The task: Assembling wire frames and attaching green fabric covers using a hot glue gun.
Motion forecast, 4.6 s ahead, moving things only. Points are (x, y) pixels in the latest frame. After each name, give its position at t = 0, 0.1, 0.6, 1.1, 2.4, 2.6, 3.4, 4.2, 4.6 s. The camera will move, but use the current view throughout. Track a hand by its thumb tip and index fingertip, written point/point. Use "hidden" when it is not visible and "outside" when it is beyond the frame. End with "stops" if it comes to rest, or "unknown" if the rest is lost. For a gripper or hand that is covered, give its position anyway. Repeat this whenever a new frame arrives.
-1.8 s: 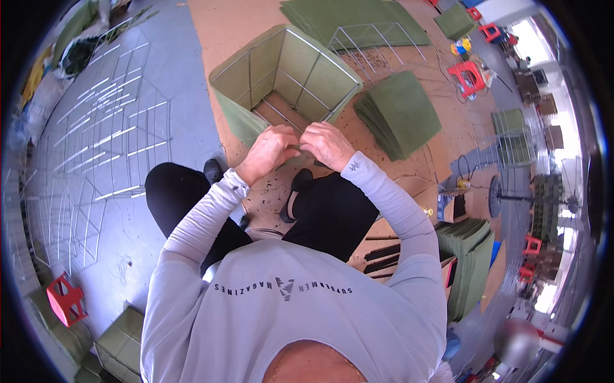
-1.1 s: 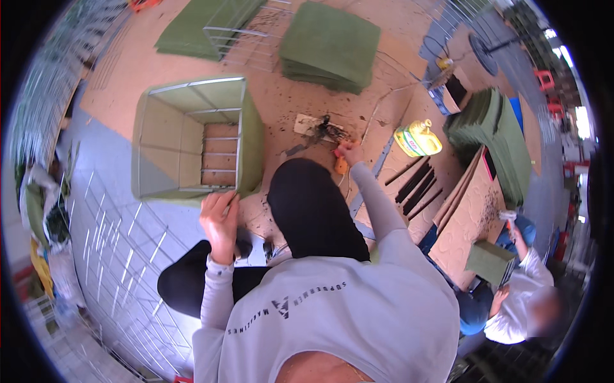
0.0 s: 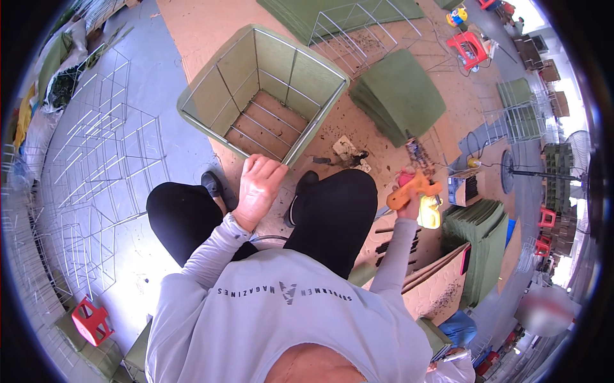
orange hot glue gun: (415, 177) (428, 167) (362, 151) (350, 167) (343, 163) (346, 163) (355, 155) (360, 155) (360, 160)
left hand: (282, 176)/(286, 167) (283, 180)/(287, 169) (287, 184)/(290, 171) (286, 187)/(288, 178) (281, 195)/(287, 181) stops
right hand: (409, 187)/(409, 174) (422, 170)/(419, 153) (359, 166)/(354, 153) (343, 183)/(346, 176) (335, 181)/(343, 174) (339, 180)/(348, 173) (346, 171)/(353, 174) (352, 166)/(357, 170) (349, 174)/(355, 178)

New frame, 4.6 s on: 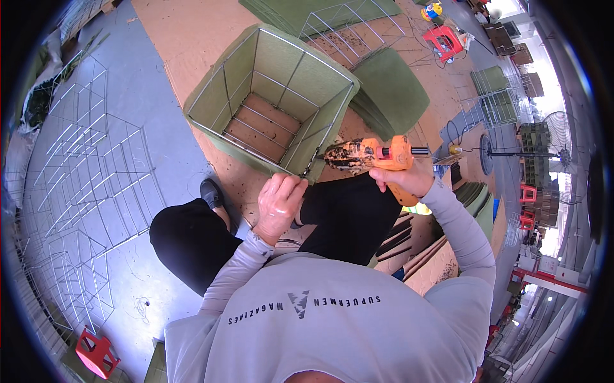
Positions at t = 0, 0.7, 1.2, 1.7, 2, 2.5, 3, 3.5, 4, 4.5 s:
orange hot glue gun: (376, 158) (373, 161) (381, 146) (386, 135) (386, 134) (383, 126) (381, 127) (385, 131) (389, 123) (389, 123)
right hand: (369, 172)/(371, 175) (367, 175)/(368, 173) (374, 157)/(377, 158) (378, 145)/(382, 150) (377, 144)/(383, 150) (374, 138)/(381, 141) (374, 141)/(380, 142) (379, 142)/(383, 145) (381, 130)/(382, 133) (380, 131)/(384, 133)

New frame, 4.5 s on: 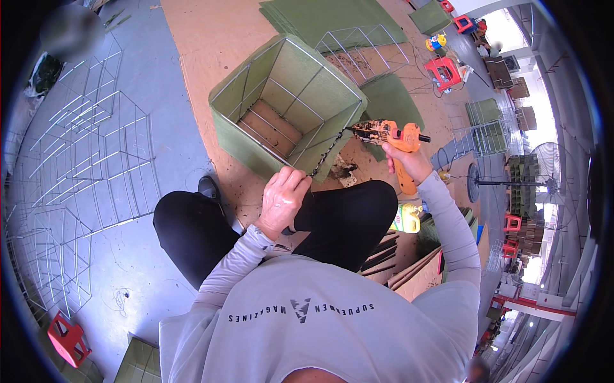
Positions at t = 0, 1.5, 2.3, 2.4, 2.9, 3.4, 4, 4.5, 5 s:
orange hot glue gun: (391, 139) (360, 172) (356, 170) (357, 168) (360, 166) (349, 160) (346, 154) (341, 151) (340, 148)
left hand: (303, 193)/(308, 180) (270, 187)/(278, 171) (273, 180)/(279, 171) (273, 180)/(279, 171) unknown
right hand: (383, 145)/(386, 147) (356, 184)/(361, 187) (353, 182)/(355, 181) (353, 182)/(356, 178) (356, 175)/(357, 170) (345, 171)/(348, 165) (341, 165)/(343, 160) (336, 164)/(338, 158) (334, 161)/(338, 159)

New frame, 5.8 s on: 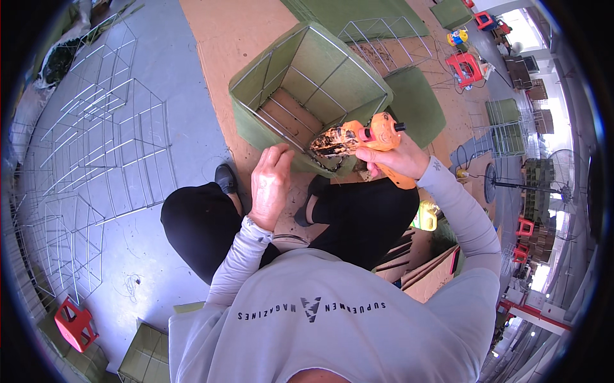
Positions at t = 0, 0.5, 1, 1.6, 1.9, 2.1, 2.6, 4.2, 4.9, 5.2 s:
orange hot glue gun: (363, 141) (359, 137) (353, 132) (345, 125) (341, 122) (343, 124) (338, 121) (334, 117) (330, 112) (336, 116)
right hand: (357, 151)/(358, 145) (351, 153)/(356, 145) (346, 148)/(354, 144) (337, 139)/(344, 138) (333, 136)/(341, 135) (336, 138)/(343, 138) (329, 133)/(334, 129) (326, 131)/(332, 126) (321, 125)/(326, 118) (327, 130)/(333, 125)

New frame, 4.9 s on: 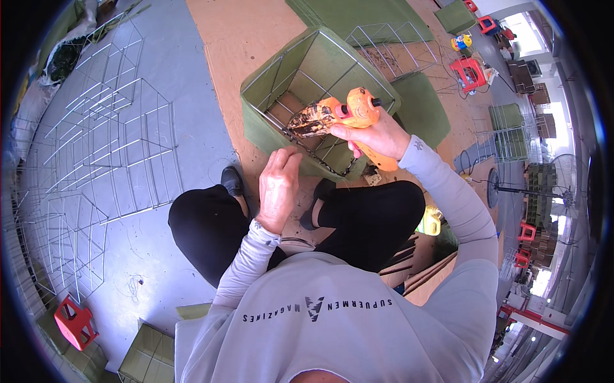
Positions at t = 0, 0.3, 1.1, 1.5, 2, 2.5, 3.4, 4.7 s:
orange hot glue gun: (341, 117) (346, 121) (348, 127) (349, 129) (394, 125) (384, 180) (362, 182) (388, 168)
right hand: (332, 130)/(337, 123) (338, 134)/(343, 130) (348, 138)/(350, 133) (349, 141)/(350, 137) (406, 131)/(399, 132) (404, 178)/(393, 177) (365, 178)/(371, 180) (351, 171)/(354, 167)

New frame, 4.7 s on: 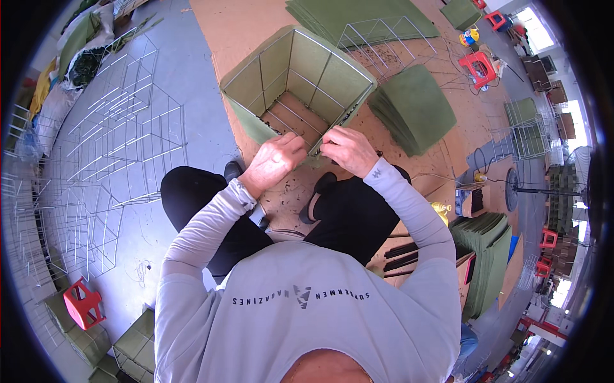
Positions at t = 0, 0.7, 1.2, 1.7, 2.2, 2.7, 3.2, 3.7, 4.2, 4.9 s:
wire basket frame with green fabric cover: (296, 94) (298, 93) (298, 92) (296, 91) (295, 91) (294, 90) (295, 90) (292, 91) (299, 93) (317, 102)
left hand: (295, 162)/(299, 154) (312, 153)/(311, 149) (310, 151)/(309, 148) (304, 177)/(314, 160) (306, 176)/(315, 157) (310, 172)/(317, 156) (314, 164)/(318, 153) (314, 161)/(318, 152) (298, 161)/(307, 150) (293, 158)/(300, 144)
right hand: (327, 154)/(329, 150) (318, 148)/(325, 147) (321, 148)/(323, 146) (317, 141)/(318, 140) (315, 138)/(318, 141) (313, 143)/(312, 143) (311, 144)/(307, 140) (309, 144)/(304, 140) (406, 117)/(403, 116) (444, 210)/(436, 211)

